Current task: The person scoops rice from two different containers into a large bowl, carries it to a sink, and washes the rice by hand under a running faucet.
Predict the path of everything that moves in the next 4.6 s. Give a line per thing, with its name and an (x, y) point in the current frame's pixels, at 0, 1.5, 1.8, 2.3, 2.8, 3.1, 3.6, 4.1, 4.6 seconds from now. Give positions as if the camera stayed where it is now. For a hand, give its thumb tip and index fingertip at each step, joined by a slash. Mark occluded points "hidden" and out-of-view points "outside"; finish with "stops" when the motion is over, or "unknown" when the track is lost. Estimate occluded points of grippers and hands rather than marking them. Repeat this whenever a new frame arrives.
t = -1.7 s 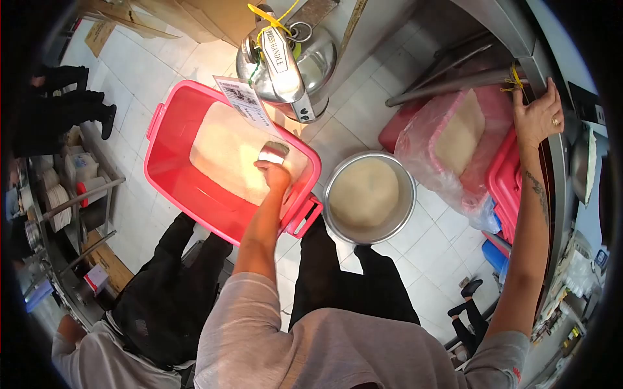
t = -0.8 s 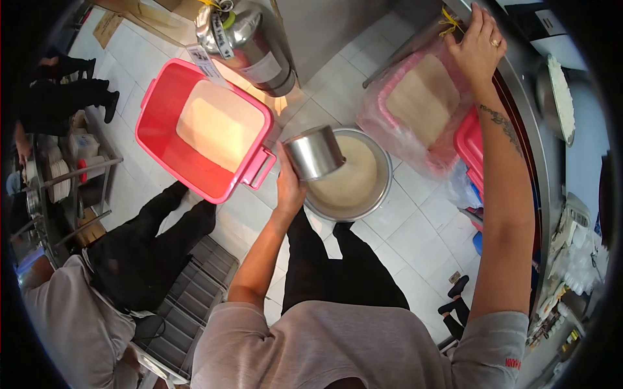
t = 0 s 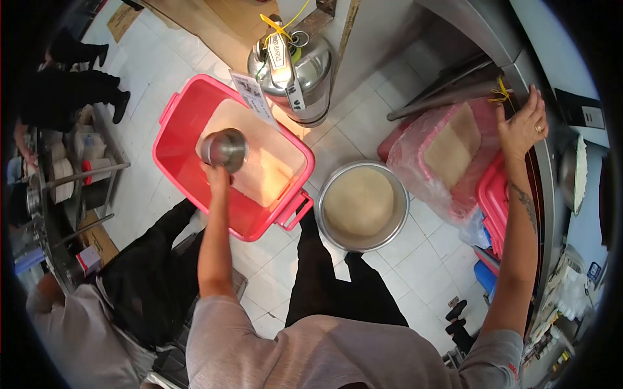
steel measuring cup: (225, 150) (372, 203) (366, 178) (206, 130) (266, 160) (249, 165) (346, 213) (437, 147) (456, 136)
pink bin lid: (493, 202) (493, 202) (493, 202) (493, 202) (493, 202) (493, 202) (493, 202) (505, 207) (499, 211)
left hand: (220, 161)/(207, 158) (366, 225)/(347, 201) (361, 212)/(341, 180) (210, 143)/(187, 137) (259, 167)/(254, 158) (243, 185)/(245, 187) (359, 250)/(342, 241) (453, 190)/(453, 159) (401, 189)/(402, 191)
right hand: (502, 102)/(533, 86) (506, 118)/(540, 95) (506, 115)/(538, 92) (496, 99)/(530, 81) (496, 98)/(531, 82) (502, 107)/(535, 90) (484, 239)/(482, 234) (528, 249)/(521, 238) (524, 273)/(521, 257)

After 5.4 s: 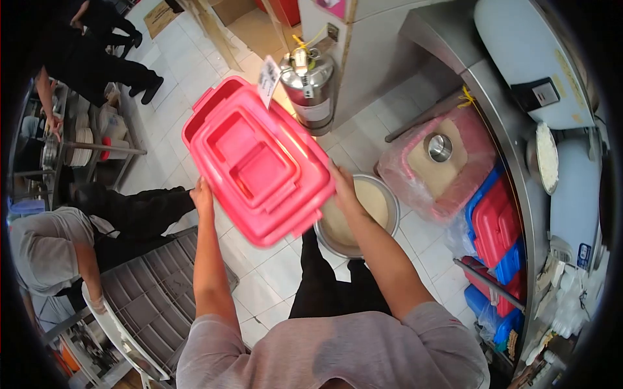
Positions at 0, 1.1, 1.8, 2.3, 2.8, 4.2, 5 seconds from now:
pink plastic rice bin: (248, 160) (235, 144) (200, 92) (187, 47) (188, 11) outside hidden
pink bin lid: (258, 161) (214, 129) (185, 82) (177, 37) (185, 6) outside hidden
left hand: (205, 177)/(206, 176) (216, 181)/(203, 175) (190, 129)/(180, 120) (190, 88)/(183, 79) (202, 56)/(194, 46) (379, 162)/(361, 171) (395, 202)/(390, 197)
right hand: (330, 163)/(326, 161) (261, 181)/(273, 137) (217, 131)/(241, 95) (203, 86)/(226, 54) (205, 43)/(225, 18) (399, 226)/(401, 225) (493, 266)/(487, 264)

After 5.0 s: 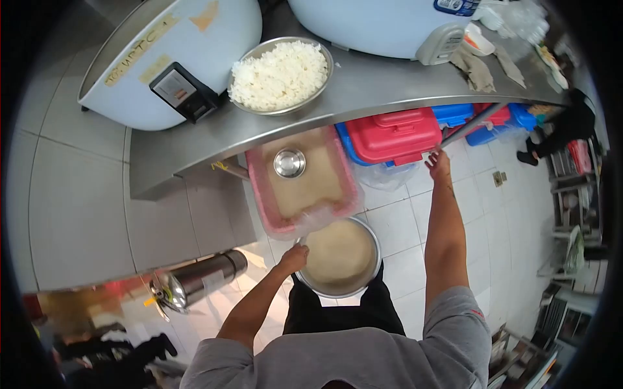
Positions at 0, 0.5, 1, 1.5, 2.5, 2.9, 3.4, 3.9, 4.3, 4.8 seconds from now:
large metal rice pot: (338, 255) (338, 255) (338, 255) (338, 255) (338, 255) (338, 255) (338, 255) (333, 257) (324, 270) (261, 362)
pink bin lid: (392, 135) (374, 136) (307, 180) (300, 181) (295, 157) (292, 151) (285, 139) stops
plastic-lined pink rice bin: (302, 178) (302, 178) (312, 200) (309, 199) (307, 174) (304, 166) (295, 164) stops
left hand: (311, 253)/(306, 252) (344, 209)/(342, 213) (308, 184)/(300, 183) (295, 183)/(292, 185) (273, 126)/(273, 128) (271, 121)/(272, 123) (312, 249)/(311, 247) (301, 282)/(297, 286) (288, 293)/(295, 296) outside
right hand: (437, 142)/(434, 146) (431, 123)/(416, 120) (366, 192)/(363, 194) (358, 193)/(346, 194) (328, 139)/(321, 147) (340, 141)/(343, 126) (345, 168)/(344, 155) (367, 238)/(376, 232) (354, 233)/(358, 236) (279, 305)/(286, 305)

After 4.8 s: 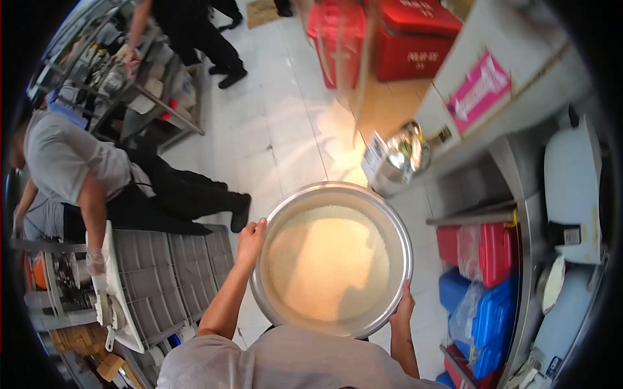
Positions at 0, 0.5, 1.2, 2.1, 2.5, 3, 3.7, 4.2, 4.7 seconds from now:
large metal rice pot: (331, 261) (252, 170) (221, 49) outside outside outside outside outside outside
left hand: (264, 219)/(262, 232) (161, 162)/(176, 173) (159, 68)/(168, 76) outside outside outside outside outside outside
right hand: (409, 281)/(398, 280) (371, 182)/(353, 181) (300, 36)/(293, 47) outside outside outside outside outside outside

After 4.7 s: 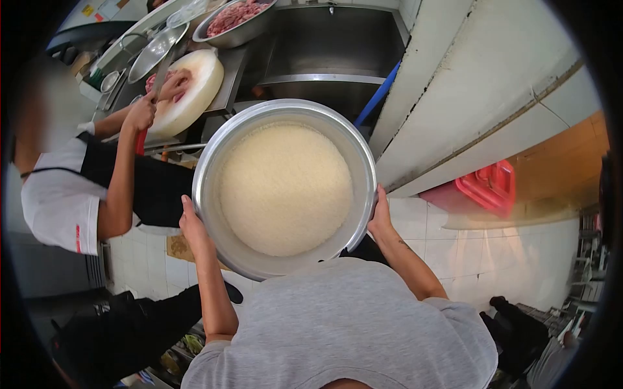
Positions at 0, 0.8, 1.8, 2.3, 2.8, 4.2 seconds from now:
large metal rice pot: (284, 190) (300, 95) (323, 66) (342, 55) (344, 38) (341, 45)
left hand: (183, 196)/(202, 199) (221, 45)/(224, 69) (308, 30)/(301, 31) (330, 23)/(325, 23) (343, 4)/(338, 3) (317, 22)/(312, 12)
right hand: (380, 184)/(365, 181) (381, 136)/(365, 131) (344, 91)/(340, 94) (356, 68)/(362, 70) (366, 56)/(371, 57) (363, 55)/(366, 55)

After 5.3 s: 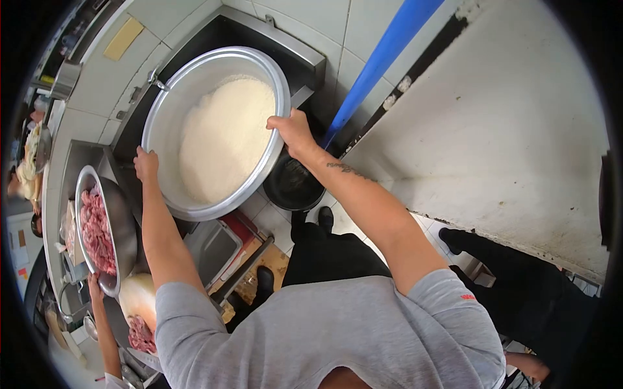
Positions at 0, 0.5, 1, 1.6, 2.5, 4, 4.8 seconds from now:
large metal rice pot: (216, 133) (213, 126) (220, 116) (217, 109) (217, 106) (217, 109) (216, 112)
left hand: (152, 151)/(140, 147) (149, 120)/(145, 125) (154, 99)/(151, 103) (189, 66)/(189, 64) (246, 111)/(244, 106) (225, 140)/(220, 118) (219, 92)/(221, 85)
right hand: (270, 124)/(268, 115) (254, 138)/(261, 131) (242, 46)/(260, 43) (245, 45)/(261, 43) stops

